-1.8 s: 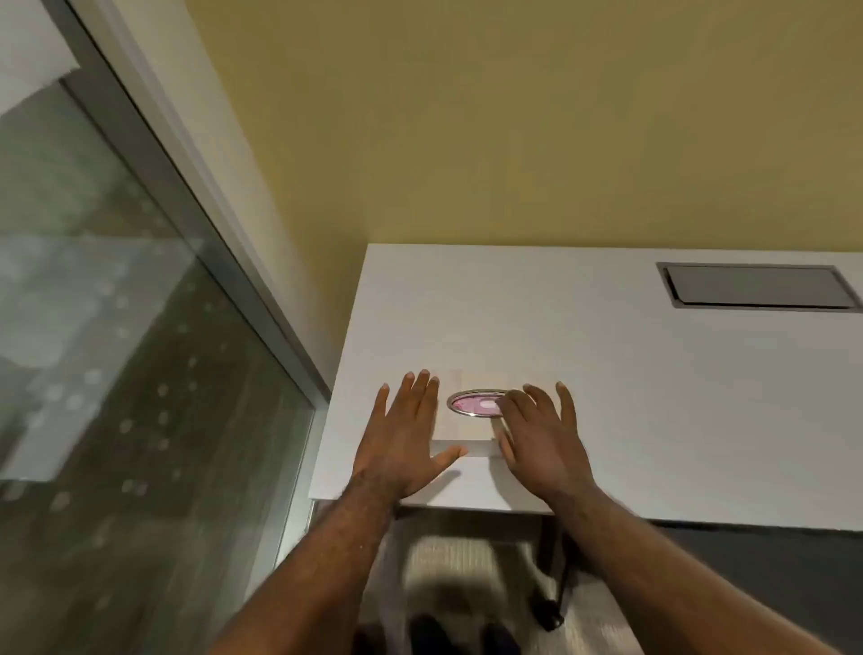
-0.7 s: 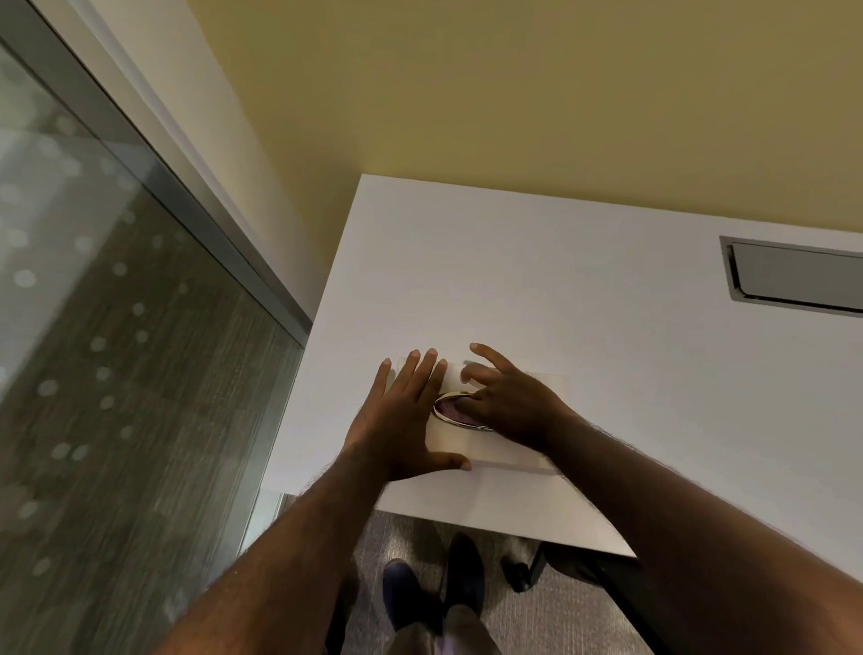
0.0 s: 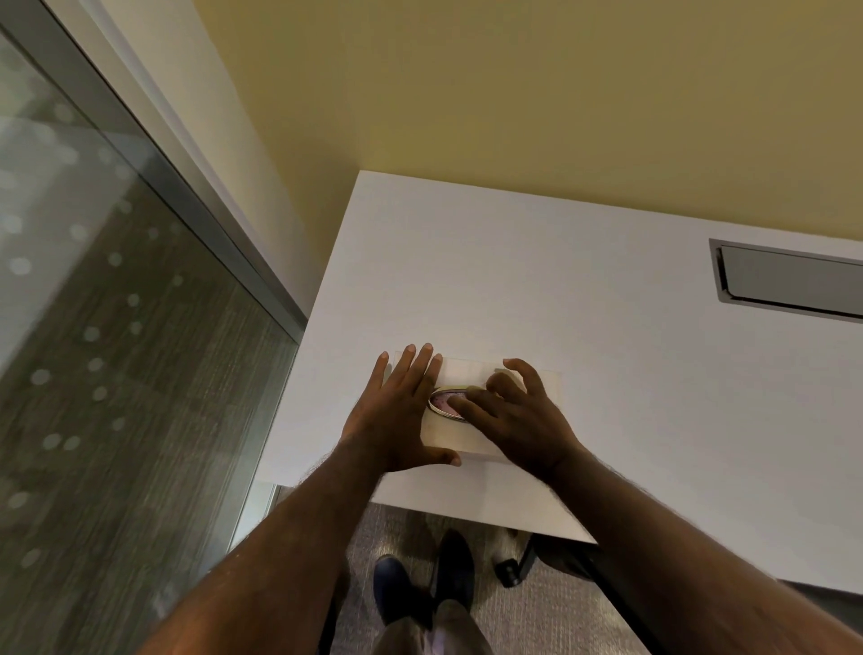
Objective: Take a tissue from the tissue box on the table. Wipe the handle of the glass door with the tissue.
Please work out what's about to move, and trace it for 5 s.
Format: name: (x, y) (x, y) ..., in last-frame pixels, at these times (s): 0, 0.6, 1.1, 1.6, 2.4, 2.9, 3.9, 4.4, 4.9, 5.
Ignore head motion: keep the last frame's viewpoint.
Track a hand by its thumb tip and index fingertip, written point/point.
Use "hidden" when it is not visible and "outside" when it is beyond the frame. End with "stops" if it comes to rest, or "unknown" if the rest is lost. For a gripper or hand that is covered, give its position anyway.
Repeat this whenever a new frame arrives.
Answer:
white tissue: hidden (473, 410) (478, 412) (388, 473) outside hidden hidden hidden hidden hidden
left hand: (461, 455)/(438, 357) (462, 451)/(440, 352) (461, 452)/(437, 350) (417, 499)/(400, 403) outside unknown
right hand: (483, 411)/(459, 388) (519, 408)/(481, 377) (535, 388)/(496, 357) (439, 438)/(386, 393) outside unknown

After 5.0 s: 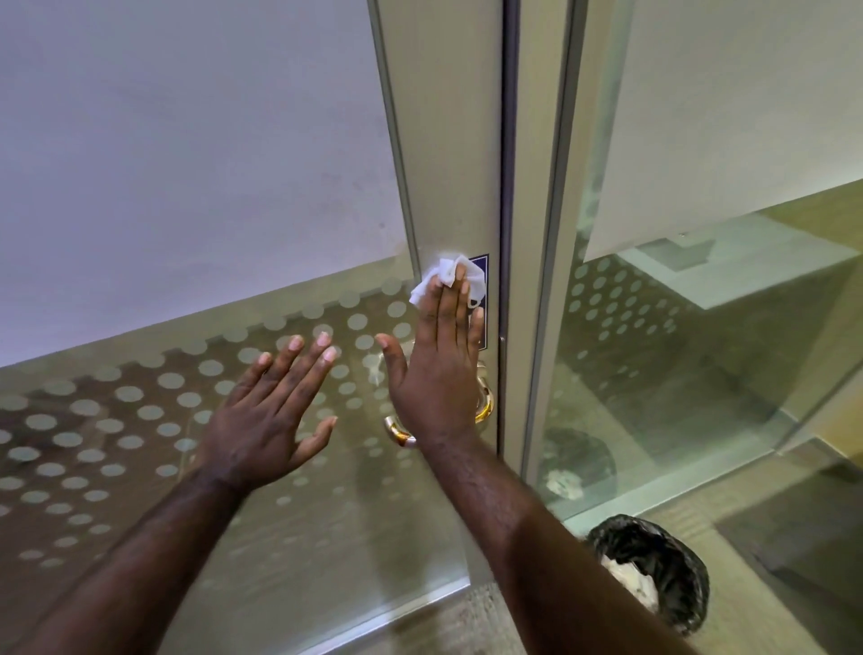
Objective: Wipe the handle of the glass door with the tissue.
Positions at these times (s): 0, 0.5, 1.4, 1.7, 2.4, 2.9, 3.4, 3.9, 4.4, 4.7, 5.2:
white tissue: (450, 277) (450, 332) (456, 336) (454, 297) (540, 362) (490, 396) (489, 405) (480, 398) (475, 407) (468, 415) (411, 435)
left hand: (333, 411)/(325, 343) (331, 407)/(321, 341) (333, 415)/(325, 341) (332, 419)/(322, 340) (347, 441)/(322, 361) (342, 465)/(334, 379) (356, 454)/(344, 379) (353, 450)/(341, 380) stops
right hand: (386, 326)/(443, 275) (379, 351)/(452, 319) (379, 362)/(454, 329) (368, 323)/(449, 283) (488, 431)/(545, 360) (491, 448)/(489, 385) (493, 405)/(479, 384) (497, 413)/(475, 396) (487, 416)/(472, 402) (473, 429)/(463, 411) (427, 440)/(413, 427)

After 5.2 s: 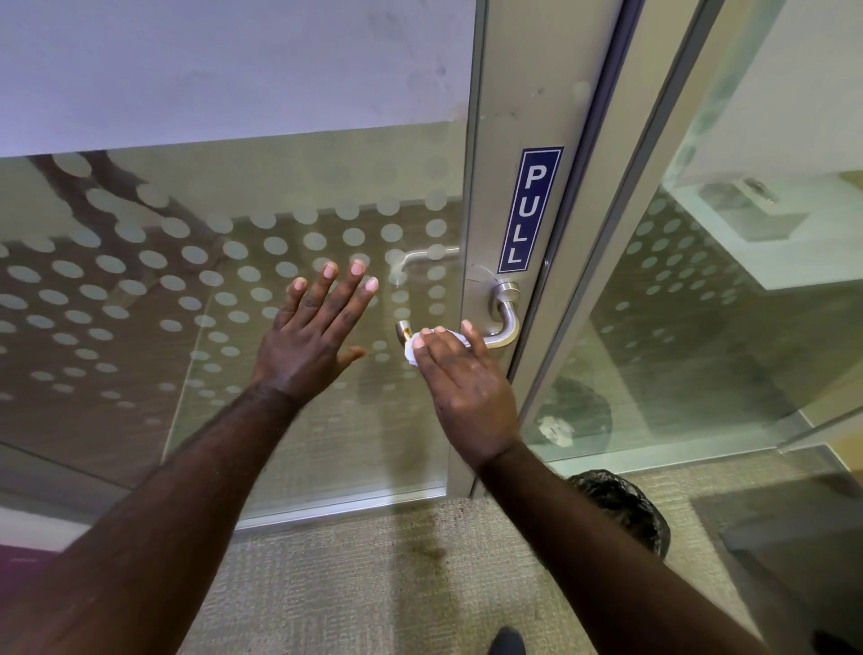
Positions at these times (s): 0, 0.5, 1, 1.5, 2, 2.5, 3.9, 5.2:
white tissue: (423, 344) (396, 330) (399, 325) (397, 320) (414, 348) (383, 325) (479, 341) (362, 389)
left hand: (356, 345)/(364, 273) (355, 346)/(362, 271) (357, 346)/(362, 270) (357, 348)/(363, 271) (357, 347)/(362, 272) (355, 348)/(362, 274) (355, 347)/(359, 271) (323, 409)/(343, 326)
right hand: (438, 353)/(427, 336) (409, 352)/(406, 317) (406, 346)/(409, 351) (391, 344)/(392, 360) (434, 352)/(426, 333) (392, 324)/(389, 332) (509, 348)/(486, 328) (371, 380)/(370, 371)

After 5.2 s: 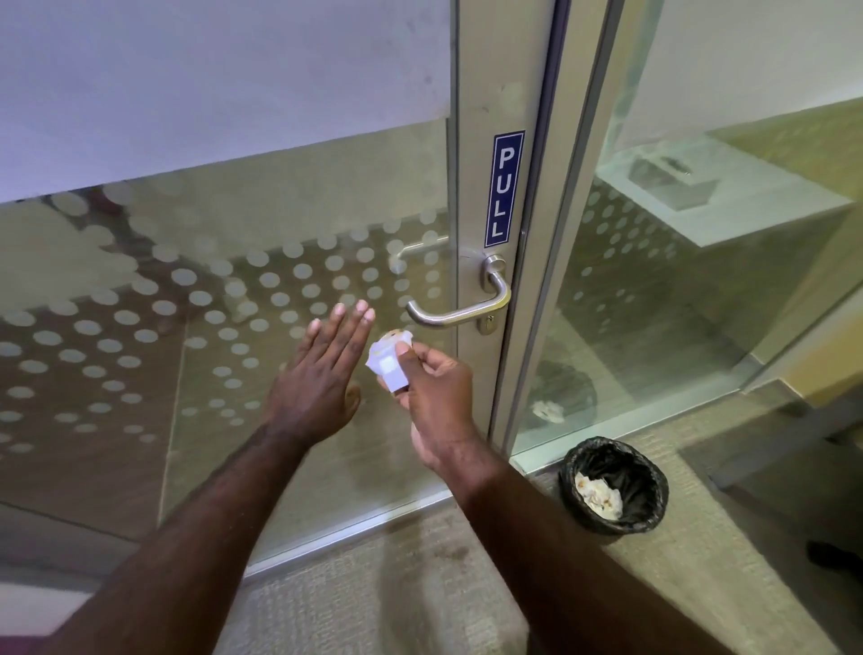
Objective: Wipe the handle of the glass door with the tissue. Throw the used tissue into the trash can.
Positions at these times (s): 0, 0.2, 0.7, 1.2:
white tissue: (390, 361) (442, 417) (629, 527) (815, 535)
left hand: (351, 395)/(362, 311) (378, 465)/(382, 376) (607, 542)/(600, 483) (758, 534)/(725, 486)
right hand: (398, 349)/(393, 345) (450, 405)/(435, 407) (645, 534)/(632, 537) (829, 546)/(821, 528)

